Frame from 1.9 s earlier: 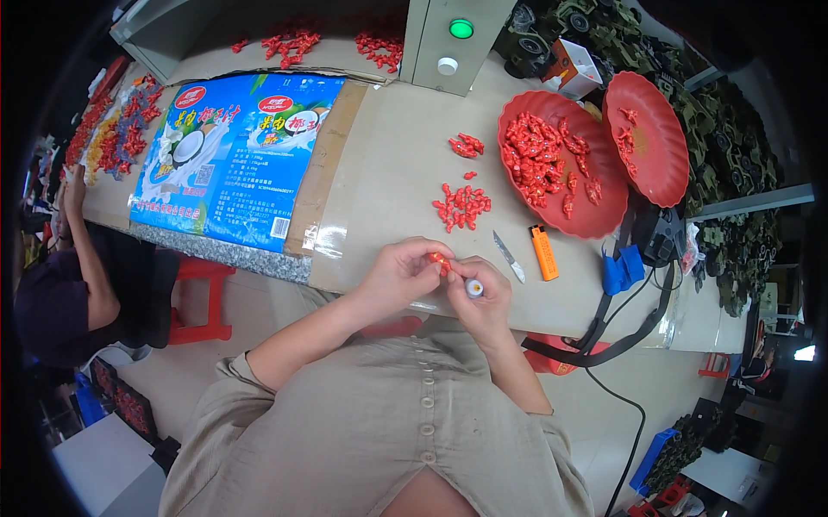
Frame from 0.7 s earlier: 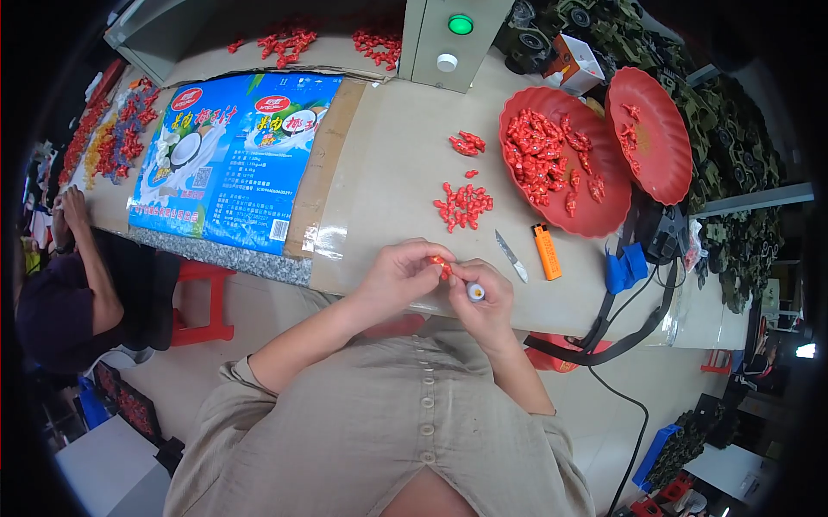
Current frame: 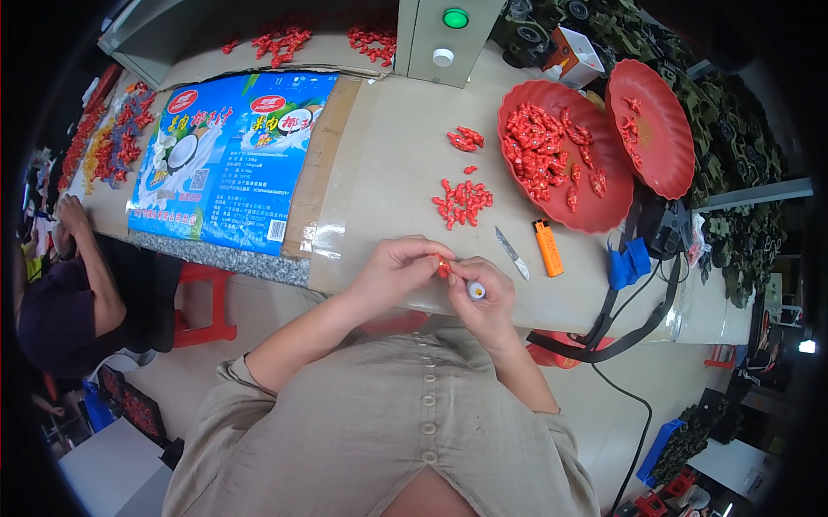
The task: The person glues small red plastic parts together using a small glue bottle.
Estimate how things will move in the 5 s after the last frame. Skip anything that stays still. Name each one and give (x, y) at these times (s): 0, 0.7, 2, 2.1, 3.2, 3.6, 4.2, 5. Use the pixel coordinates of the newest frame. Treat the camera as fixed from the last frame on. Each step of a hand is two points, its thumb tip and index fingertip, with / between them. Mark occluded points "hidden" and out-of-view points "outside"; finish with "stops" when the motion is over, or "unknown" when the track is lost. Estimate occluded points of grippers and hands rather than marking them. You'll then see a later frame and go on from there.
small white glue bottle with yellow nozzle: (476, 291) hidden (486, 265) (487, 264) (485, 256) stops
left hand: (436, 265)/(453, 262) (438, 270)/(455, 264) (444, 271)/(459, 258) (444, 270)/(459, 257) (446, 264)/(459, 250) (445, 260)/(459, 246) (441, 264)/(457, 251) (441, 262)/(452, 252)

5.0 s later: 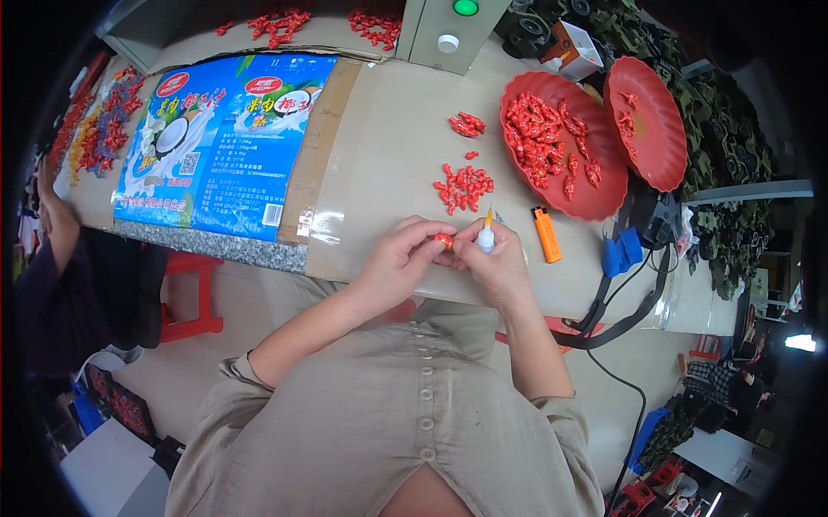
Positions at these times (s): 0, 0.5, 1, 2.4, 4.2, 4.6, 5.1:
small white glue bottle with yellow nozzle: (485, 239) (488, 233) (494, 241) (500, 258) (491, 254) (495, 233) (517, 228)
red plastic toy body piece: (444, 239) (447, 240) (450, 239) (475, 110) stops
red plastic toy body piece: hidden hidden hidden hidden (355, 14) (405, 168) (426, 220)
left hand: (442, 246)/(453, 236) (442, 238)/(455, 235) (437, 230)/(452, 232) (419, 93)/(415, 92) (361, 5)/(355, 6) (400, 154)/(417, 146) (436, 236)/(433, 211)
right hand: (459, 243)/(461, 245) (461, 242)/(461, 240) (464, 244)/(461, 239) (478, 255)/(488, 238) (486, 262)/(493, 238) (502, 239)/(501, 209) (536, 231)/(526, 217)

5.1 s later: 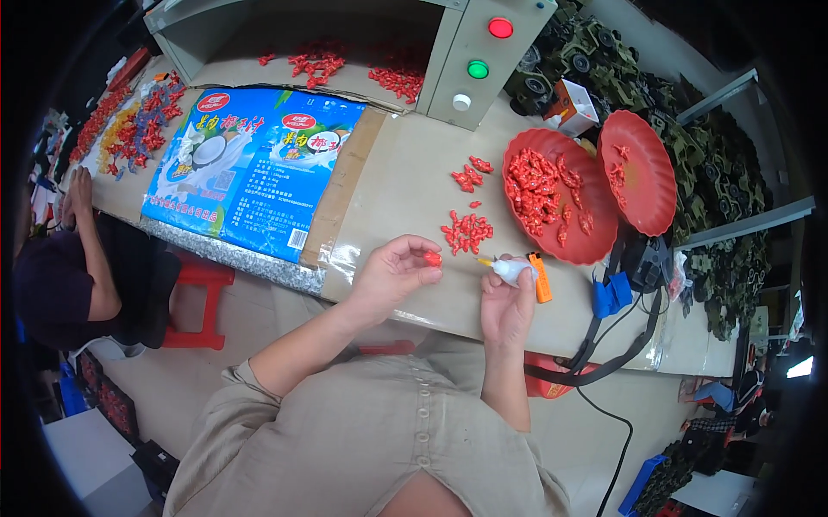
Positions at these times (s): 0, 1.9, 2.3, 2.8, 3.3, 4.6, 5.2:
small white glue bottle with yellow nozzle: (512, 270) (497, 282) (497, 283) (495, 284) (494, 283) (504, 283) (504, 287)
red plastic toy body piece: (432, 258) (435, 262) (435, 260) (433, 261) hidden (439, 270) (440, 274)
right hand: (529, 273)/(521, 261) (492, 286)/(500, 275) (492, 286)/(502, 276) (489, 287)/(498, 276) (490, 286)/(498, 275) (505, 287)/(508, 274) (501, 288)/(506, 277)

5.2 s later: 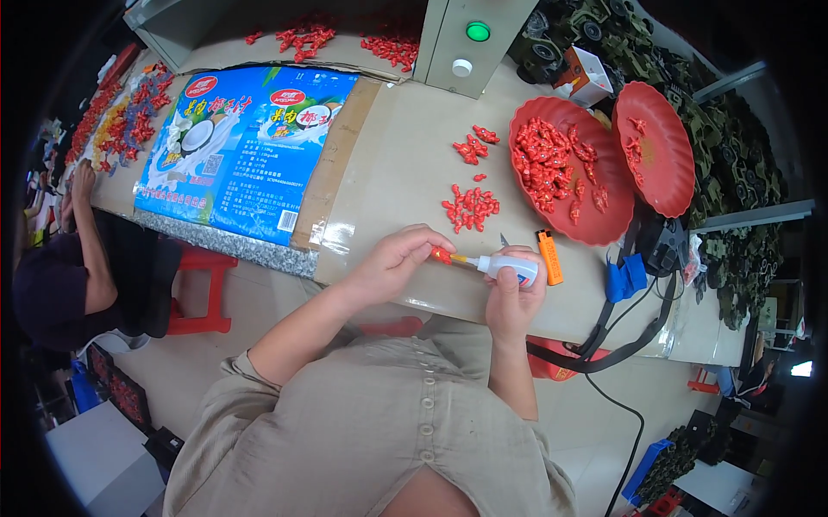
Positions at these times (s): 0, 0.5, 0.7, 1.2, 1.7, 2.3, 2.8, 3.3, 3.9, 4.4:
small white glue bottle with yellow nozzle: (510, 269) (513, 268) (514, 267) (517, 266) (506, 263) (508, 263) (515, 256) (492, 242) (507, 260) (503, 276)
red plastic toy body piece: (441, 254) (442, 256) (441, 256) (443, 248) (438, 242) (438, 239) (438, 236) (425, 231) (443, 248) (456, 264)
tiny red plastic part: hidden hidden hidden hidden hidden hidden hidden hidden (481, 249) (471, 262)

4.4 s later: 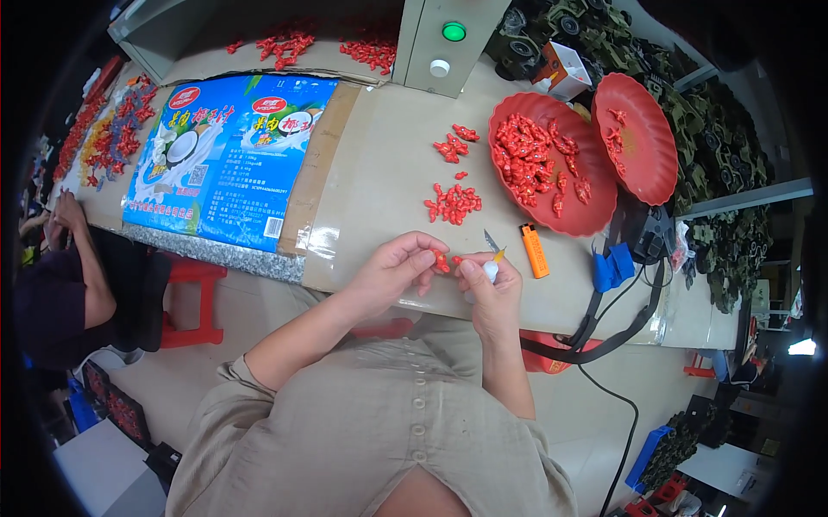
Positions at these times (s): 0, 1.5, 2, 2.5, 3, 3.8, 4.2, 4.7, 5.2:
small white glue bottle with yellow nozzle: (489, 271) (476, 279) (478, 279) (466, 279) stops
tiny red plastic part: (457, 260) (447, 264) (451, 266) (438, 264) stops
right hand: (463, 267)/(463, 263) (453, 274)/(451, 265) (452, 277)/(452, 266) (444, 274)/(444, 264) (445, 278)/(448, 268) stops

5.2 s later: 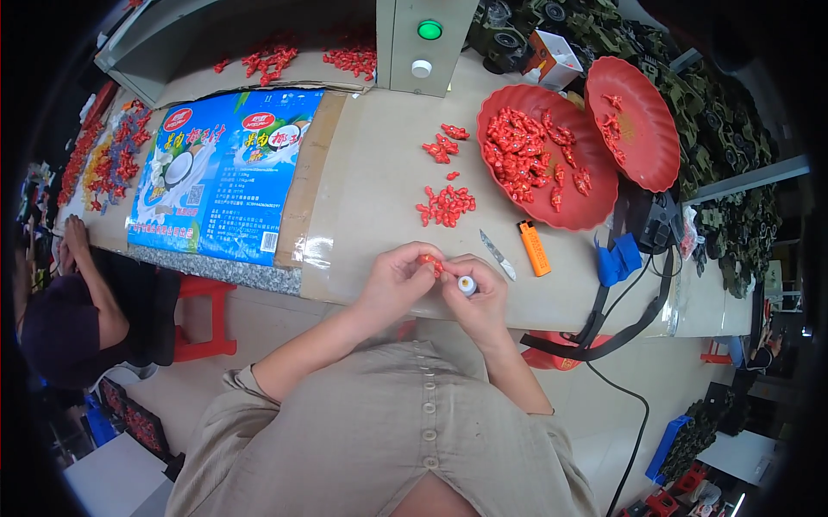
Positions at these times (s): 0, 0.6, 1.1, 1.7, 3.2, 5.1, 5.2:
red plastic toy body piece: (432, 262) (432, 266) (435, 273) (433, 280) (435, 265) stops

